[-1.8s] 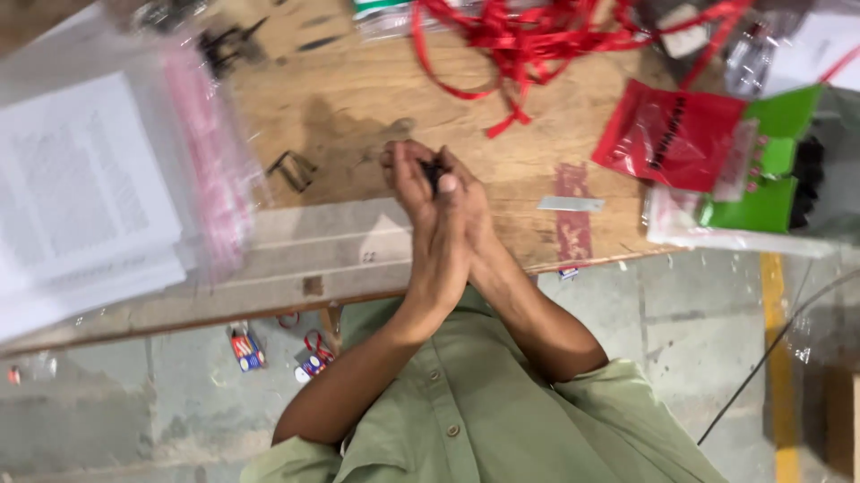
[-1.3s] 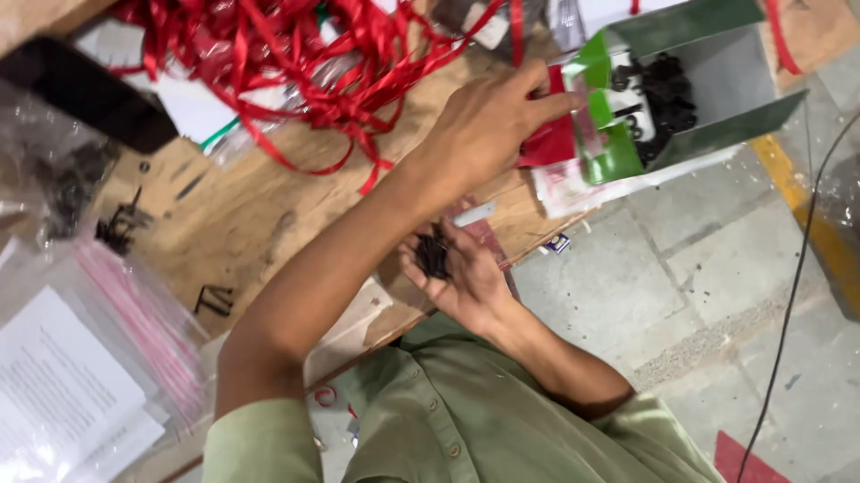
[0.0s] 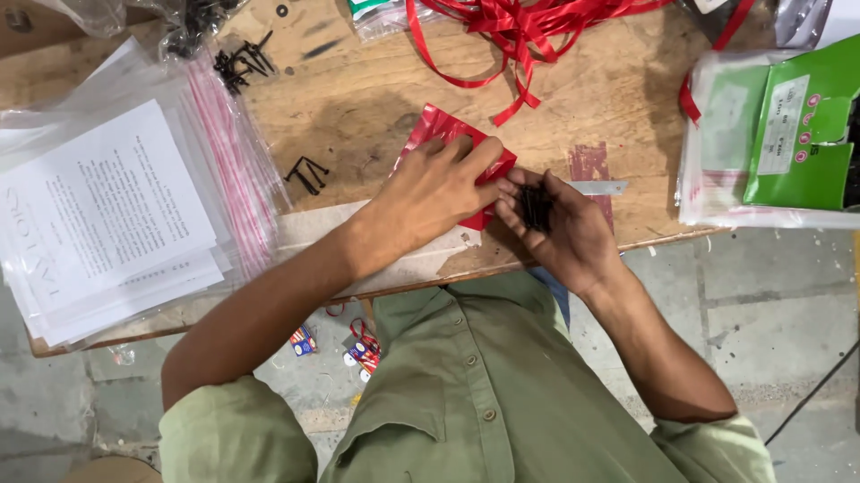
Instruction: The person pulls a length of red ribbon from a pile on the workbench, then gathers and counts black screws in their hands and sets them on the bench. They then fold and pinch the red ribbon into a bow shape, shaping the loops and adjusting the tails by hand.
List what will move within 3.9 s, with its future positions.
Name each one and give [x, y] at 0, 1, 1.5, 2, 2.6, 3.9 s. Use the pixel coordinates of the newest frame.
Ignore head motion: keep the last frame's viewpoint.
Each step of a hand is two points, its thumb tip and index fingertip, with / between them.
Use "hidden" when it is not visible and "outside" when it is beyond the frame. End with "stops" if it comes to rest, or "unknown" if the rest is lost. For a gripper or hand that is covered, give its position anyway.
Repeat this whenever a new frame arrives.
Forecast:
red plastic pouch with black lettering: [454, 158] [505, 164] [500, 196] [493, 209] [483, 206] [469, 204]
handful of black screws: [535, 207] hidden hidden hidden [462, 216] hidden
left hand: [477, 195]/[478, 184] [501, 192]/[487, 170] [466, 200]/[488, 199] [476, 242]/[467, 161] [462, 219]/[452, 179] [467, 241]/[444, 173]
right hand: [553, 171]/[516, 174] [551, 141]/[497, 160] [513, 207]/[514, 157] [524, 197]/[500, 173] [496, 221]/[487, 162] [489, 235]/[475, 201]

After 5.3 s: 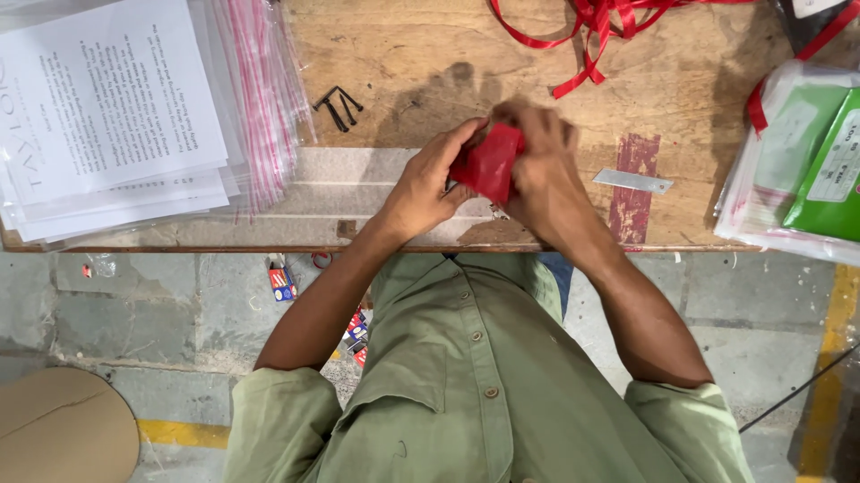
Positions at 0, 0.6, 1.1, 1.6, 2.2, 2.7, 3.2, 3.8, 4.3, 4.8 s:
red plastic pouch with black lettering: [489, 164] [494, 165] [501, 166] [510, 170] [505, 171] [500, 167] [505, 165] [498, 149] [523, 166] [531, 164]
left hand: [486, 196]/[480, 118] [476, 192]/[482, 128] [474, 185]/[481, 140] [487, 183]/[484, 150] [470, 178]/[476, 120] [477, 191]/[477, 125] [490, 191]/[488, 138] [510, 198]/[486, 121] [502, 174]/[492, 126] [496, 196]/[479, 123]
right hand: [500, 199]/[492, 152] [504, 187]/[510, 153] [517, 198]/[517, 158] [522, 188]/[525, 164] [541, 189]/[528, 159] [524, 180]/[529, 174] [523, 189]/[529, 173] [509, 191]/[519, 166] [523, 216]/[544, 129] [579, 142]/[577, 145]

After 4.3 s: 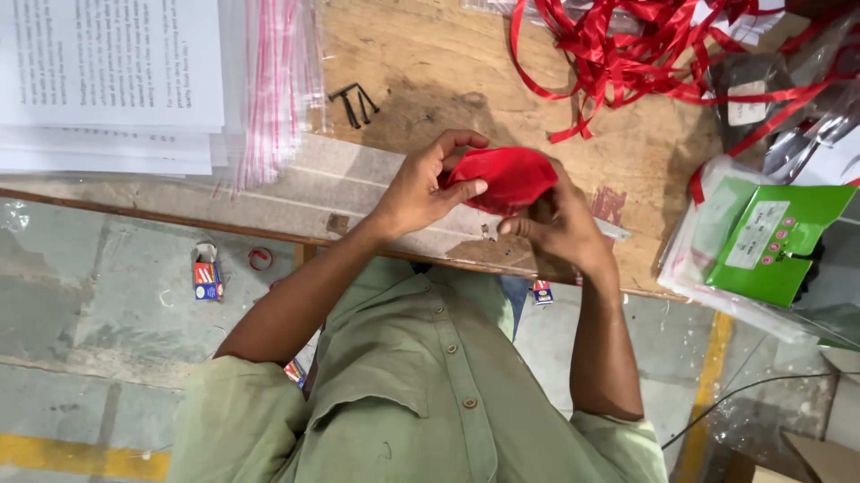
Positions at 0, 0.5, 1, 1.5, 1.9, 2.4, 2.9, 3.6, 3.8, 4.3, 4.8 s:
red plastic pouch with black lettering: [504, 178] [512, 178] [527, 161] [529, 166] [521, 168] [525, 169] [510, 170] [509, 177] [513, 178] [499, 183] [500, 186]
left hand: [482, 183]/[480, 139] [486, 196]/[480, 127] [473, 171]/[456, 147] [489, 171]/[485, 163] [492, 181]/[482, 148] [494, 187]/[493, 158] [491, 178]/[495, 176] [448, 168]/[474, 168] [480, 168]/[483, 155] [477, 173]/[475, 151] [457, 174]/[472, 167]
right hand: [500, 222]/[528, 149] [549, 169]/[545, 173] [577, 162]/[564, 164] [578, 160]/[562, 164] [569, 168]/[559, 170] [575, 161]/[562, 163] [550, 169]/[556, 161] [560, 165]/[551, 172] [568, 178]/[555, 163] [531, 176]/[540, 170] [538, 180]/[532, 176]

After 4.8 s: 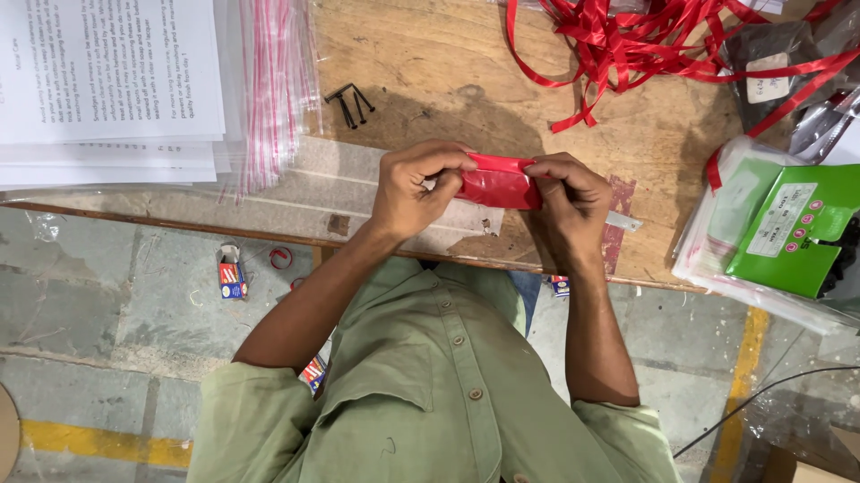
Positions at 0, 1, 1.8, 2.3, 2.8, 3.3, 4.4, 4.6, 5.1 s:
red plastic pouch with black lettering: [500, 181] [502, 181] [492, 193] [518, 189] [496, 199] [501, 192] [526, 172] [529, 177] [525, 183]
left hand: [455, 170]/[469, 163] [454, 175]/[476, 163] [498, 189]/[500, 171] [493, 209]/[511, 195] [486, 206]/[490, 184] [478, 205]/[493, 172] [498, 187]/[513, 154] [507, 186]/[507, 160] [501, 193]/[504, 158]
right hand: [539, 174]/[533, 170] [552, 167]/[542, 167] [512, 177]/[519, 175] [520, 183]/[529, 174] [502, 222]/[509, 177] [500, 216]/[509, 166] [524, 183]/[531, 164] [522, 188]/[529, 156] [521, 195]/[524, 159]

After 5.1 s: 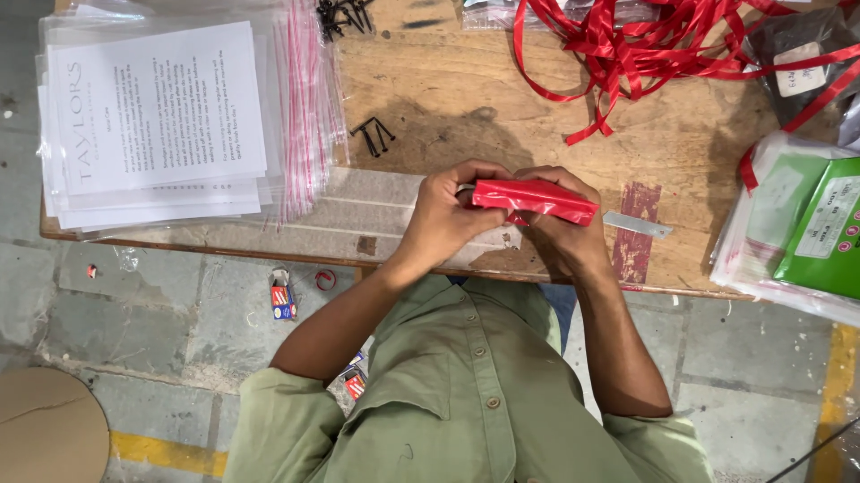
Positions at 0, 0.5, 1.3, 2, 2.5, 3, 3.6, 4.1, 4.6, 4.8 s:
red plastic pouch with black lettering: [529, 201] [534, 194] [509, 205] [508, 201] [518, 201] [513, 204] [510, 199] [507, 221] [512, 215] [516, 218]
left hand: [508, 213]/[508, 180] [500, 192]/[503, 180] [500, 207]/[496, 178] [492, 201]/[487, 182] [475, 212]/[497, 196] [473, 198]/[482, 185] [487, 202]/[490, 184] [479, 202]/[485, 189] [497, 217]/[488, 166] [499, 207]/[510, 189]
right hand: [526, 213]/[527, 179] [520, 201]/[530, 179] [516, 209]/[520, 186] [545, 192]/[546, 175] [563, 196]/[558, 175] [553, 178]/[563, 174] [536, 196]/[546, 176] [546, 196]/[536, 192] [537, 205]/[546, 190] [521, 204]/[540, 166]

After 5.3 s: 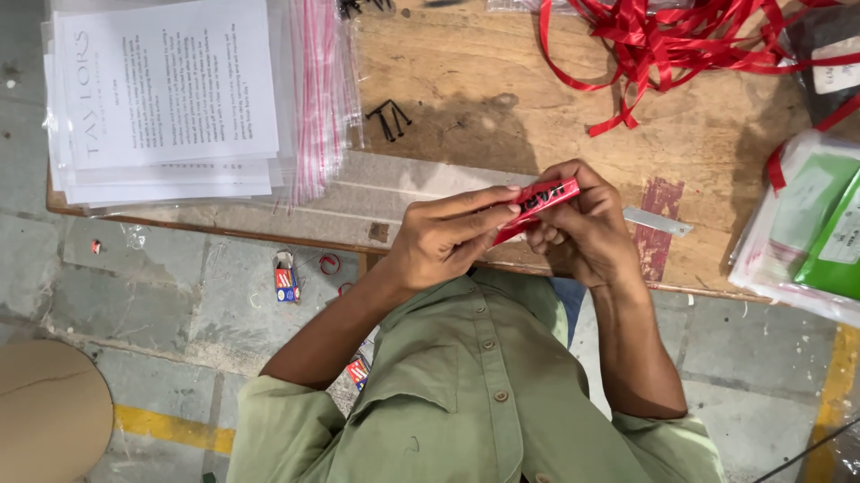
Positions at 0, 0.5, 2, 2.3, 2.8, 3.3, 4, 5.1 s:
red plastic pouch with black lettering: [532, 211] [518, 220] [518, 212] [521, 209] [523, 214] [529, 233] [526, 238] [403, 240]
left hand: [497, 229]/[516, 211] [499, 215]/[509, 196] [491, 207]/[501, 188] [497, 212]/[499, 171] [501, 219]/[514, 195] [494, 232]/[507, 219] [501, 250]/[508, 224] [372, 255]/[376, 240]
right hand: [538, 206]/[543, 181] [519, 236]/[523, 198] [535, 216]/[530, 196] [539, 216]/[538, 193] [542, 220]/[545, 202] [526, 245]/[527, 218] [537, 253]/[533, 220] [517, 250]/[512, 226]

